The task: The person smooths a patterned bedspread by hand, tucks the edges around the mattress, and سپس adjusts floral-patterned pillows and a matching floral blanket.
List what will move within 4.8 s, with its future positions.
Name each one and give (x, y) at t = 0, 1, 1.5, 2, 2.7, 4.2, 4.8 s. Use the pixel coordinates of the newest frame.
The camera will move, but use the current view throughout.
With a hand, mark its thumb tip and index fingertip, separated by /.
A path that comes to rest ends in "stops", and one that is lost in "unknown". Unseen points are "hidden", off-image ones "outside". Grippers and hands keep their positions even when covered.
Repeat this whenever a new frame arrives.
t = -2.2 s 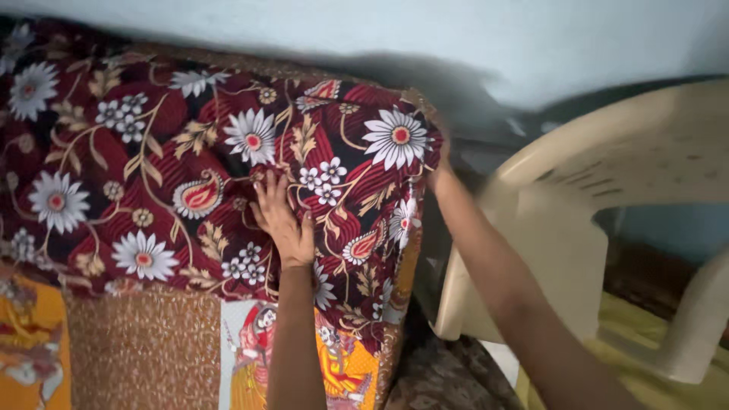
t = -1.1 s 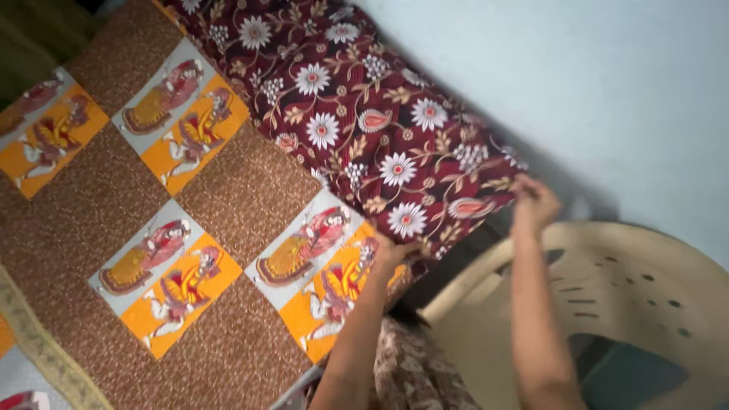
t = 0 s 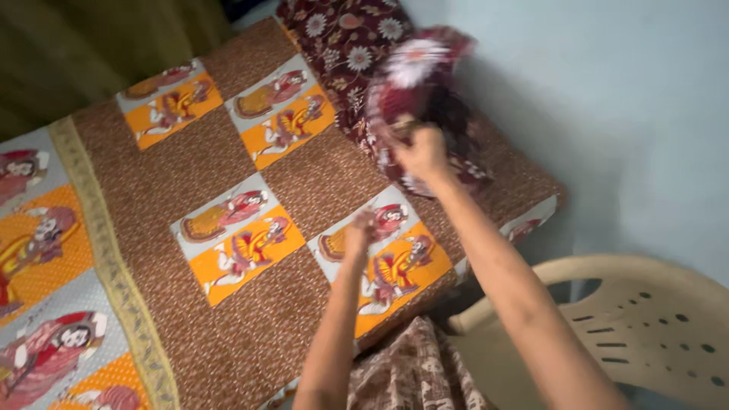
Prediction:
maroon floral pillow: (424, 114) (300, 238) (300, 248) (298, 251) (304, 246) (325, 247) (314, 241)
left hand: (368, 219)/(372, 214) (275, 338)/(273, 328) (268, 352)/(257, 334) (338, 345)/(341, 325) (331, 305)/(337, 296) (240, 201)/(238, 202) (207, 211)/(209, 215)
right hand: (394, 147)/(396, 144) (356, 342)/(336, 330) (344, 337)/(340, 327) (362, 296)/(366, 294) (351, 346)/(342, 339) (364, 278)/(363, 273) (368, 286)/(371, 282)

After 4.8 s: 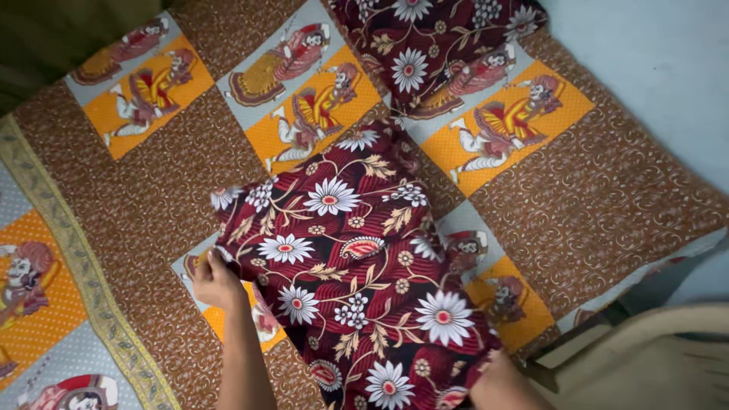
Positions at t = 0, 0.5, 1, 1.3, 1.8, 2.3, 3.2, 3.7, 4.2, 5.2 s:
maroon floral pillow: (359, 279) (361, 291) (356, 281) (361, 292) (353, 316) (355, 315) (367, 323) (363, 308) (370, 305) (360, 339)
left hand: (215, 255)/(218, 256) (285, 299)/(285, 292) (333, 374)/(330, 362) (319, 398)/(321, 397) outside outside outside outside outside outside
right hand: (431, 331)/(432, 322) (428, 360)/(433, 349) outside/(390, 405) outside/(377, 399) outside/(405, 393) (489, 384)/(504, 368) outside outside outside outside

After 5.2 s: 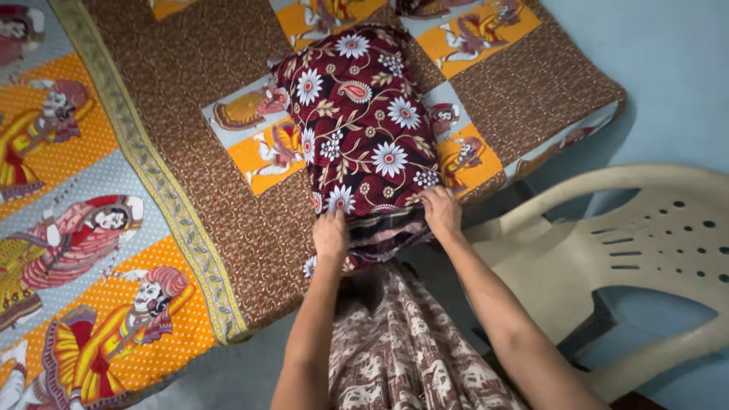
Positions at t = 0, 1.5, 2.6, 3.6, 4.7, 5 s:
maroon floral pillow: (362, 139) (367, 147) (384, 158) (366, 146) (363, 138) (363, 138)
left hand: (340, 220)/(340, 206) (359, 118)/(336, 92) (368, 143)/(348, 123) (356, 118)/(336, 100) (347, 54)/(329, 38) (359, 72)/(339, 51)
right hand: (423, 200)/(420, 193) (373, 114)/(371, 109) (265, 81)/(269, 77) (356, 24)/(362, 14) (351, 58)/(356, 33) (357, 72)/(360, 47)

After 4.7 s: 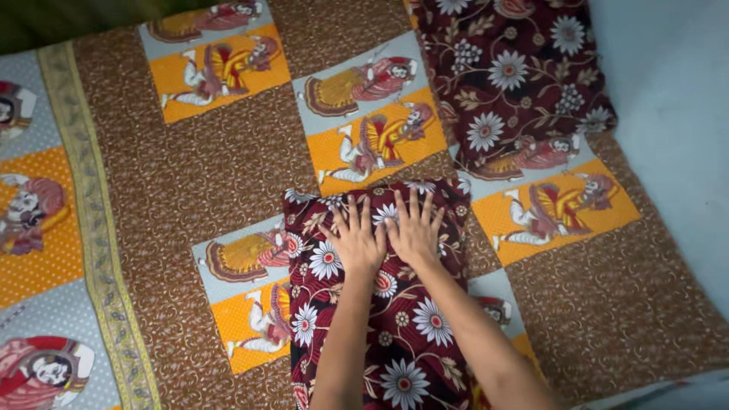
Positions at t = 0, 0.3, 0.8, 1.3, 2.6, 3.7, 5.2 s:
maroon floral pillow: (382, 307) (382, 307) (382, 307) (382, 307) (372, 324) outside (387, 311)
left hand: (382, 223)/(364, 197) (393, 258)/(372, 223) (392, 318)/(373, 281) (387, 409)/(374, 361) outside outside (241, 182)/(258, 180)
right hand: (387, 221)/(399, 192) (390, 244)/(400, 212) (396, 297)/(405, 265) (391, 385)/(407, 350) outside unknown

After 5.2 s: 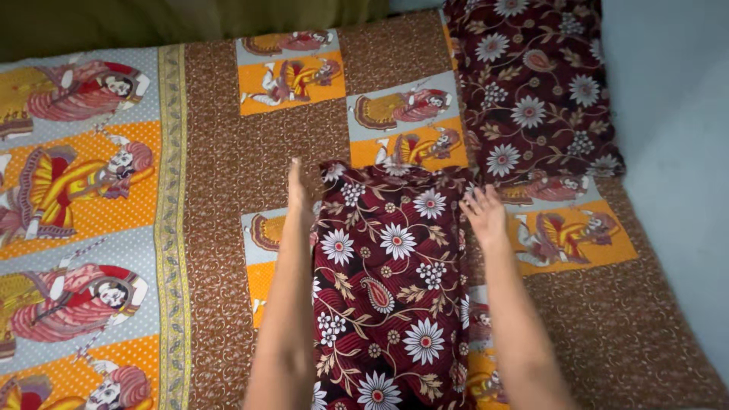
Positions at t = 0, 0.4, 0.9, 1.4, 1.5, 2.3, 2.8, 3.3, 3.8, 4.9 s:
maroon floral pillow: (393, 302) (387, 296) (390, 304) outside outside (632, 267) (580, 277) (600, 292) (618, 300) (612, 287)
left hand: (293, 166)/(305, 169) (322, 292)/(309, 281) (335, 330)/(332, 315) (316, 387)/(338, 364) (314, 373)/(351, 367) (591, 324)/(571, 298) (559, 356)/(535, 336) (576, 384)/(557, 364) (580, 362)/(564, 318) (646, 339)/(662, 309)
right hand: (488, 192)/(483, 185) (456, 293)/(461, 291) (431, 330)/(443, 321) outside/(505, 387) outside/(520, 401) outside (697, 344)/(727, 352) (716, 364)/outside (718, 359)/outside (669, 327)/(704, 317)

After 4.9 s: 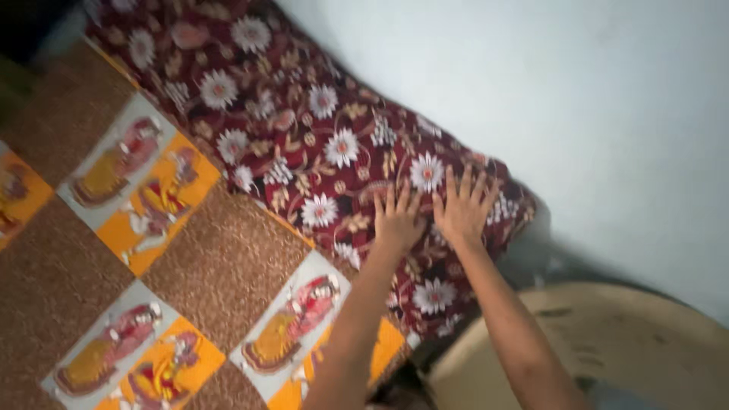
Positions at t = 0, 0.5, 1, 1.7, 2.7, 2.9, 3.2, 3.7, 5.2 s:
left hand: (426, 224)/(421, 190) (413, 198)/(411, 169) (377, 183)/(374, 150) (327, 139)/(310, 117) (448, 214)/(443, 181) (445, 229)/(440, 195) (399, 303)/(388, 267) outside outside
right hand: (436, 200)/(453, 173) (434, 190)/(453, 164) (433, 191)/(452, 165) (434, 192)/(452, 166) (455, 211)/(474, 183) (454, 220)/(473, 193) (425, 251)/(441, 223) (332, 337)/(328, 310) outside

